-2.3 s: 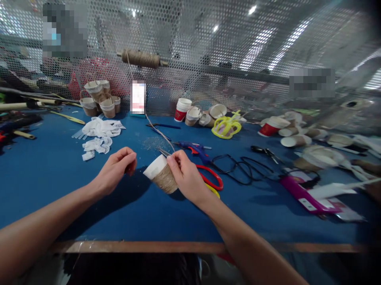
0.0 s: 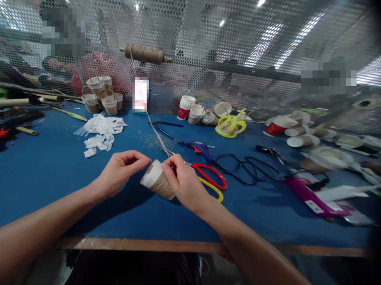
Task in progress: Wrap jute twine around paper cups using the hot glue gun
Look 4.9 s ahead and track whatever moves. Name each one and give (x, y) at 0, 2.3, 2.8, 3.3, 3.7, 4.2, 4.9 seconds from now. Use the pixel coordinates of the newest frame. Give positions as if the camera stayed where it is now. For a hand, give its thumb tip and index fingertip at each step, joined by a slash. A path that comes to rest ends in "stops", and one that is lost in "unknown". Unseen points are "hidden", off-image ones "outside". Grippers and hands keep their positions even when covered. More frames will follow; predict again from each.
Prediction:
twine-wrapped white paper cup: (158, 180) hidden (157, 170) stops
blue hot glue gun: (199, 148) (197, 145) (197, 151) (192, 166) (192, 168) (191, 172) (195, 169)
jute twine strand: (158, 136) (140, 134) stops
right hand: (164, 164)/(166, 167) (197, 152)/(200, 150) (187, 162)/(184, 165) (185, 175)/(197, 186) (184, 175)/(185, 177) (185, 176)/(187, 183) (186, 177)/(189, 183)

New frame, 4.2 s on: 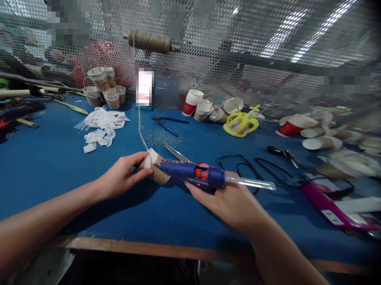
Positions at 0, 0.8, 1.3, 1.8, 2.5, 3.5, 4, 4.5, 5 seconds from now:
blue hot glue gun: (195, 173) (200, 171) (201, 170) (200, 170) (201, 165) (201, 164) (202, 166) (201, 166) (193, 180)
right hand: (189, 178)/(191, 185) (190, 179)/(193, 186) (193, 176)/(193, 181) (192, 177)/(192, 182) (194, 172)/(203, 184) (194, 174)/(208, 186) (192, 175)/(208, 188) (193, 175)/(202, 186) (188, 187)/(192, 193)

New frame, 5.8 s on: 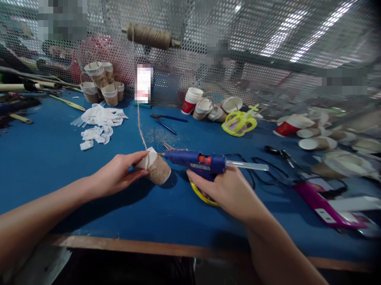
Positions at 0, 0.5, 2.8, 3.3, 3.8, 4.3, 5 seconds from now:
twine-wrapped white paper cup: (156, 167) (155, 166) (155, 169) (160, 176) (164, 178) (166, 182) (153, 180)
blue hot glue gun: (198, 162) (193, 173) (204, 148) stops
jute twine strand: (139, 128) (139, 128) (139, 128) (165, 113) (166, 120) (163, 122) (153, 129)
left hand: (147, 171)/(153, 157) (149, 170)/(155, 163) (145, 175)/(147, 171) (151, 180)/(149, 179) (151, 185)/(150, 185) (150, 189)/(150, 191) (160, 195)/(160, 183)
right hand: (193, 168)/(191, 174) (186, 180)/(190, 189) (151, 140)/(154, 148) (166, 149)/(169, 156) (167, 153)/(169, 159) (165, 154)/(166, 160) (156, 164)/(158, 170)

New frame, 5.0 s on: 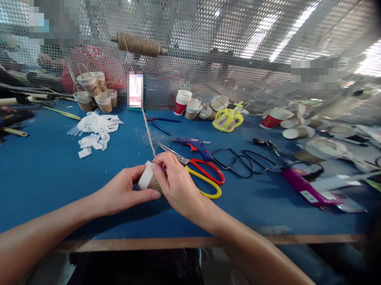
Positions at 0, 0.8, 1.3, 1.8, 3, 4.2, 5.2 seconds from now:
twine-wrapped white paper cup: (152, 180) (157, 176) (155, 177) (154, 177) (159, 179) (160, 185) (155, 171)
jute twine strand: (148, 132) (154, 128) (153, 129) (152, 129) (152, 128) (143, 130) (126, 134)
left hand: (159, 193)/(159, 182) (133, 148)/(128, 161) (144, 160)/(139, 163) (143, 158)/(140, 163) (157, 188)/(155, 185) (158, 184)/(163, 186) (148, 172)/(154, 174)
right hand: (153, 164)/(156, 169) (162, 158)/(162, 164) (160, 159)/(161, 165) (159, 159)/(160, 165) (158, 157)/(155, 161) (140, 114)/(139, 125) (184, 136)/(183, 133)

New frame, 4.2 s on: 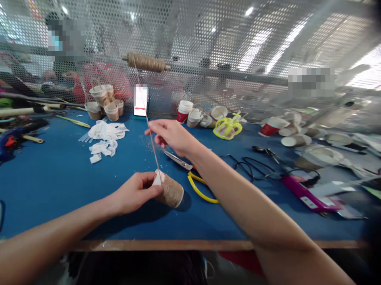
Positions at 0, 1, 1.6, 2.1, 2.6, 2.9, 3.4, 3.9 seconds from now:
twine-wrapped white paper cup: (168, 189) (162, 176) (160, 178) (159, 174) stops
blue hot glue gun: (199, 154) (199, 154) (196, 148) (189, 156) (194, 166) (192, 168) (191, 171) (192, 171)
jute twine strand: (152, 139) (136, 142) stops
left hand: (166, 188)/(170, 191) (157, 177)/(162, 179) (156, 177)/(156, 183) (154, 174)/(154, 180) (155, 172)/(155, 177) (155, 179)/(158, 173) stops
right hand: (149, 124)/(148, 134) (188, 144)/(187, 142) (198, 152)/(201, 157) (185, 170)/(185, 174) (186, 177)/(196, 186) (186, 178)/(191, 186) (186, 181)/(186, 186) (186, 180)/(186, 186)

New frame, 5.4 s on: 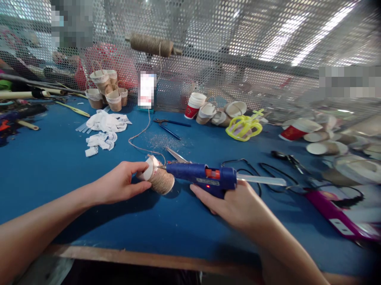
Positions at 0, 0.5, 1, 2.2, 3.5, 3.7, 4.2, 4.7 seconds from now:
right hand: (194, 184)/(207, 200) (193, 185)/(206, 200) (194, 186)/(206, 199) (192, 184)/(200, 193) (190, 183)/(206, 196) (189, 182)/(206, 198) (190, 184)/(211, 202) (191, 185)/(212, 203)

